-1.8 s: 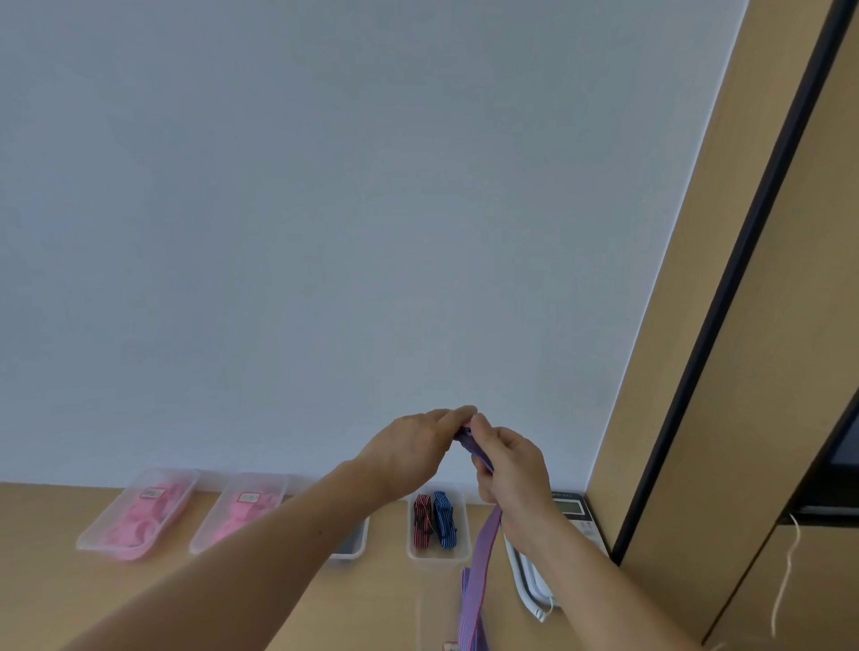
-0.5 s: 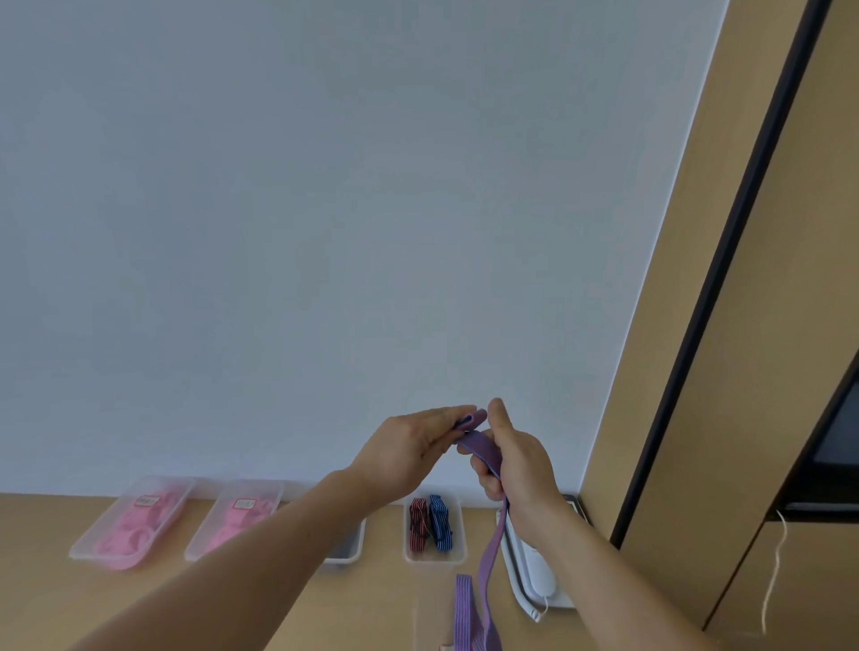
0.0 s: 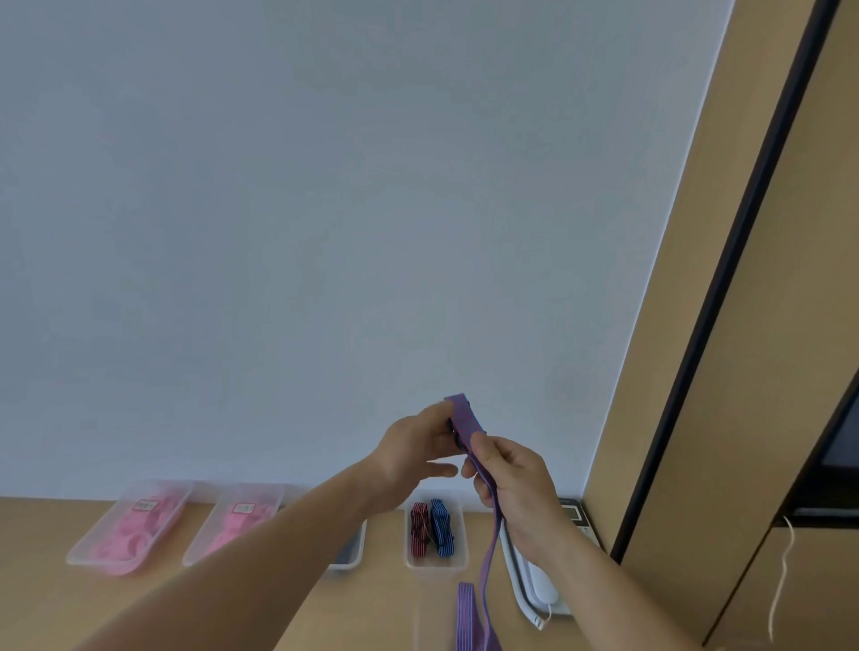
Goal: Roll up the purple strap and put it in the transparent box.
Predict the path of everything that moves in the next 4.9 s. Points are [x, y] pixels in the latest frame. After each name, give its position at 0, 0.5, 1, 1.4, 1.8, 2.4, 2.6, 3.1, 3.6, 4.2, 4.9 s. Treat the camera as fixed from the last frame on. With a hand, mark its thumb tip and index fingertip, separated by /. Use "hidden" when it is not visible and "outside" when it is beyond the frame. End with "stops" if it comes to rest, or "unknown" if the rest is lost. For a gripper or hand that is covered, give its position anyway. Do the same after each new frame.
purple strap: [468, 427] [475, 447] [471, 427] [464, 420] [469, 426] [468, 431] [464, 423] [474, 431] [480, 447] [466, 408] [482, 437]
left hand: [455, 414]/[476, 436] [464, 430]/[469, 435] [446, 439]/[452, 404] [463, 418]/[480, 425] [460, 422]/[468, 425] [445, 436]/[462, 388] [459, 427]/[479, 436] [462, 436]/[480, 422] [446, 444]/[484, 417] [471, 417]/[476, 426] [450, 440]/[481, 405]
right hand: [475, 434]/[462, 462] [486, 429]/[459, 471] [472, 436]/[458, 452] [463, 448]/[471, 474] [487, 426]/[464, 468] [474, 429]/[464, 458] [471, 435]/[464, 464] [492, 429]/[468, 474] [488, 421]/[463, 466] [477, 428]/[470, 473] [495, 412]/[467, 461]

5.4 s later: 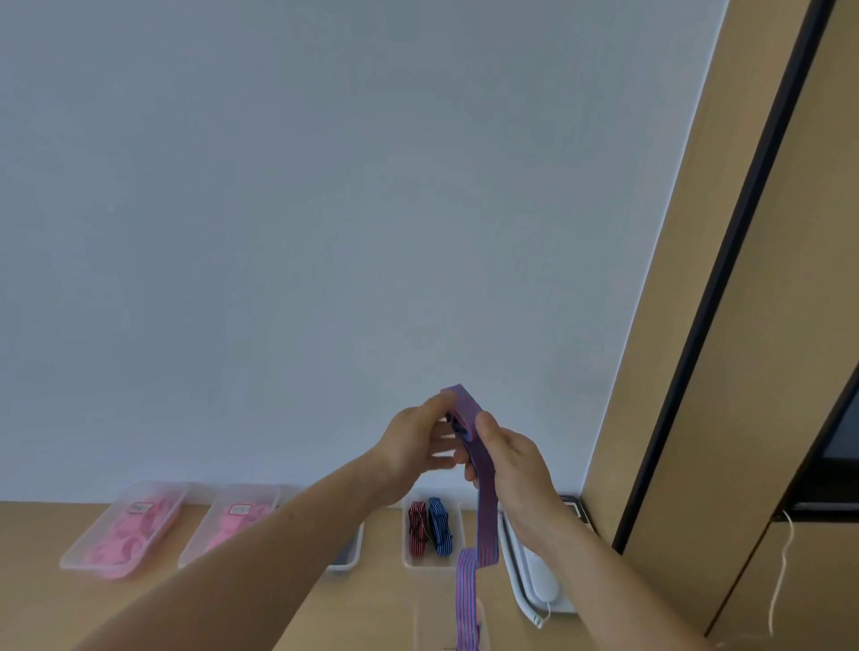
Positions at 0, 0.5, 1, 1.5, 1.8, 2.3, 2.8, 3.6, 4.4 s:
purple strap: [467, 417] [470, 406] [476, 429] [460, 415] [460, 403] [449, 389] [475, 424] [481, 403] [484, 413]
left hand: [460, 402]/[471, 429] [465, 410]/[474, 395] [462, 432]/[480, 403] [465, 402]/[472, 439] [463, 404]/[474, 422] [447, 398]/[455, 398] [460, 434]/[473, 410] [480, 404]/[491, 414] [471, 423]/[478, 383]
right hand: [478, 411]/[457, 453] [484, 424]/[470, 471] [490, 402]/[456, 458] [464, 416]/[454, 444] [473, 414]/[468, 462] [470, 449]/[468, 467] [499, 402]/[469, 455] [493, 418]/[480, 454] [516, 401]/[475, 450]

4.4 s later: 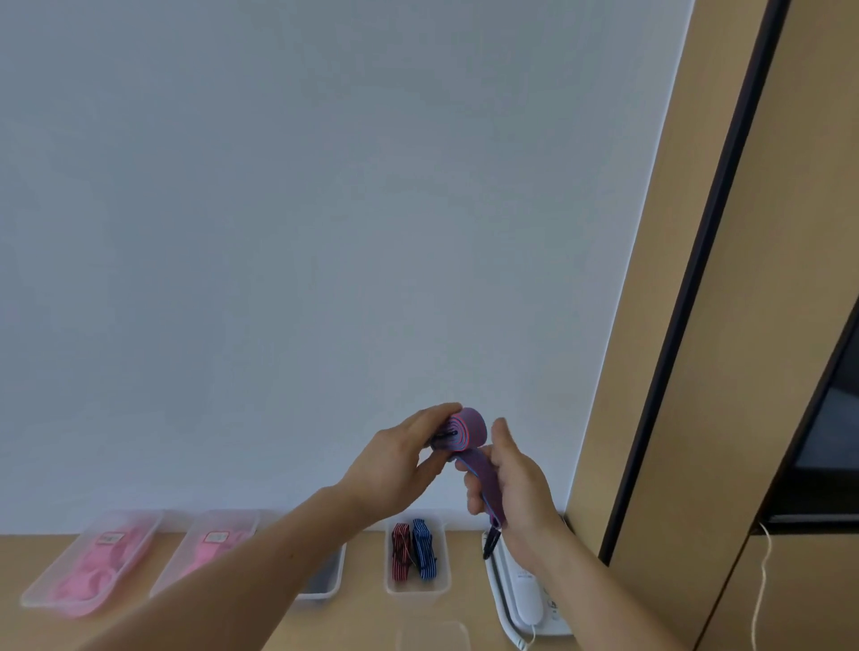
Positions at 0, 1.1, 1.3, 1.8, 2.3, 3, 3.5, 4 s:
purple strap: [462, 434] [455, 430] [453, 421] [433, 416] [446, 451] [467, 472] [461, 484] [417, 534]
left hand: [449, 444]/[456, 403] [451, 415]/[467, 451] [454, 413]/[466, 442] [436, 431]/[427, 401] [442, 467]/[459, 417] [460, 504]/[469, 456] [467, 487]/[458, 501] [430, 509]/[422, 534]
right hand: [493, 421]/[453, 471] [464, 430]/[460, 477] [469, 438]/[451, 475] [443, 501]/[448, 468] [460, 433]/[422, 474] [488, 435]/[464, 482] [474, 482]/[461, 465] [430, 527]/[423, 505]

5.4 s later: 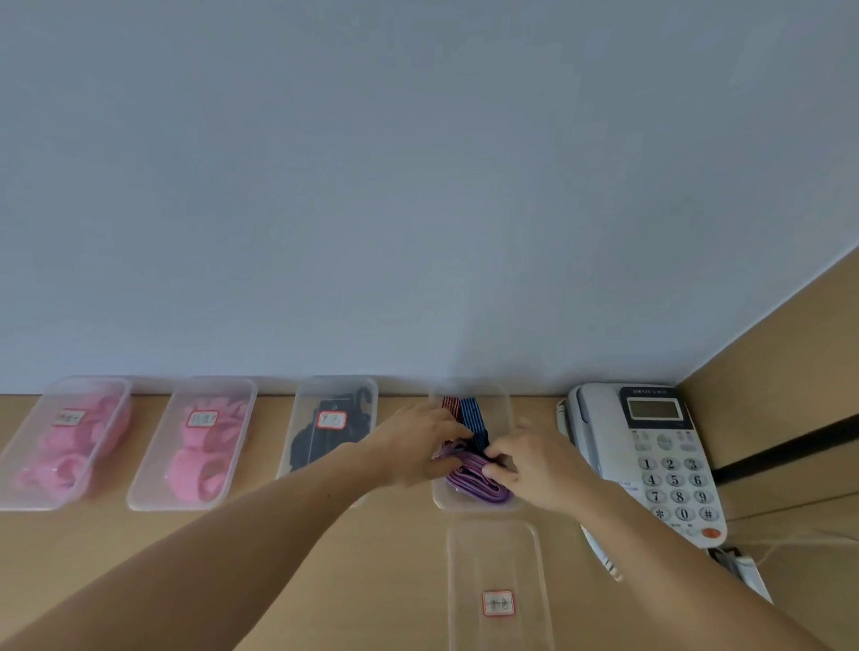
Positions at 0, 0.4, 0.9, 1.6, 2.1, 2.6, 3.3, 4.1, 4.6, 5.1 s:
left hand: [461, 457]/[470, 433] [457, 440]/[471, 421] [456, 433]/[480, 415] [470, 438]/[482, 408] [470, 445]/[482, 408] [470, 439]/[482, 412] [461, 434]/[482, 407] [476, 470]/[489, 405] [475, 471]/[489, 405] [459, 455]/[489, 406]
right hand: [480, 461]/[481, 459] [475, 467]/[471, 446] [481, 467]/[469, 454] [477, 463]/[472, 451] [480, 451]/[481, 445] [484, 450]/[493, 463] [487, 470]/[481, 459] [499, 454]/[490, 445] [498, 438]/[495, 451] [484, 443]/[480, 443]

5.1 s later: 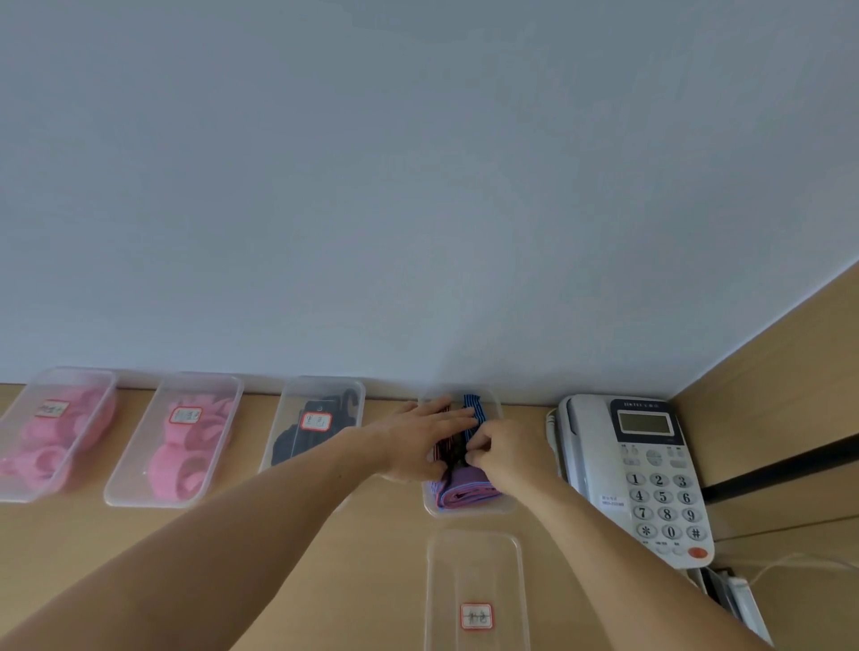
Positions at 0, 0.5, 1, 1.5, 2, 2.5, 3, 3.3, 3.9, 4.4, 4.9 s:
transparent lid with label: [476, 612] [476, 612] [476, 612] [476, 612] [476, 612] [470, 621] [463, 620] [468, 559] [465, 451] stops
left hand: [443, 463]/[477, 414] [450, 454]/[466, 407] [447, 463]/[453, 413] [432, 551]/[442, 489] [410, 630]/[419, 566] [429, 627]/[435, 610] [423, 616]/[419, 601] [403, 549]/[398, 534] [420, 429]/[419, 439] [418, 425]/[421, 430] [424, 429]/[431, 377]
right hand: [469, 451]/[466, 450] [477, 466]/[481, 449] [483, 458]/[485, 433] [494, 567]/[512, 534] [458, 648]/[528, 622] [474, 635]/[528, 630] [489, 629]/[492, 638] [497, 574]/[501, 551] [486, 417]/[509, 436] [502, 416]/[503, 426] [501, 418]/[502, 431]

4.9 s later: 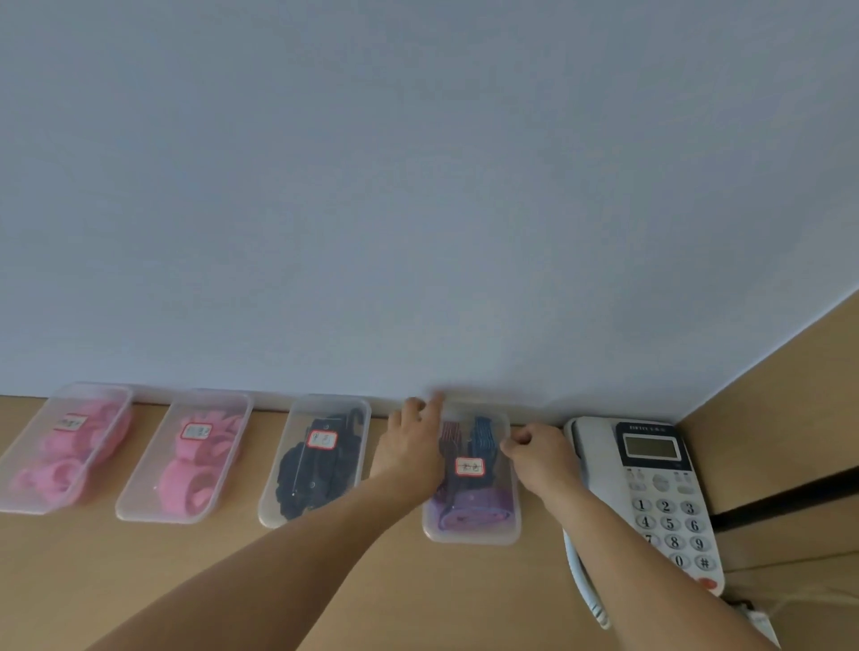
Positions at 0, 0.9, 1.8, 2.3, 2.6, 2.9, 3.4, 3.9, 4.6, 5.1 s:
transparent lid with label: [471, 471] [470, 476] [473, 473] [470, 475] [463, 477] [458, 472] stops
transparent box: [471, 475] [472, 478] [476, 478] [472, 479] [464, 481] [457, 478] [456, 480] [455, 482] [452, 481] [447, 481]
left hand: [428, 448]/[436, 396] [489, 462]/[483, 413] [502, 466]/[506, 423] [501, 472]/[506, 424] [445, 440]/[430, 417] [417, 436]/[421, 450] [417, 440]/[412, 423] [484, 496]/[500, 455] [477, 476]/[493, 438] [468, 464]/[484, 429]
right hand: [505, 439]/[506, 452] [500, 413]/[503, 432] [508, 482]/[508, 498] [507, 485]/[509, 496] [497, 488]/[501, 493] [498, 487]/[499, 463] [495, 482]/[500, 500] [497, 493]/[502, 520] [490, 523]/[495, 531] [467, 526]/[489, 521]

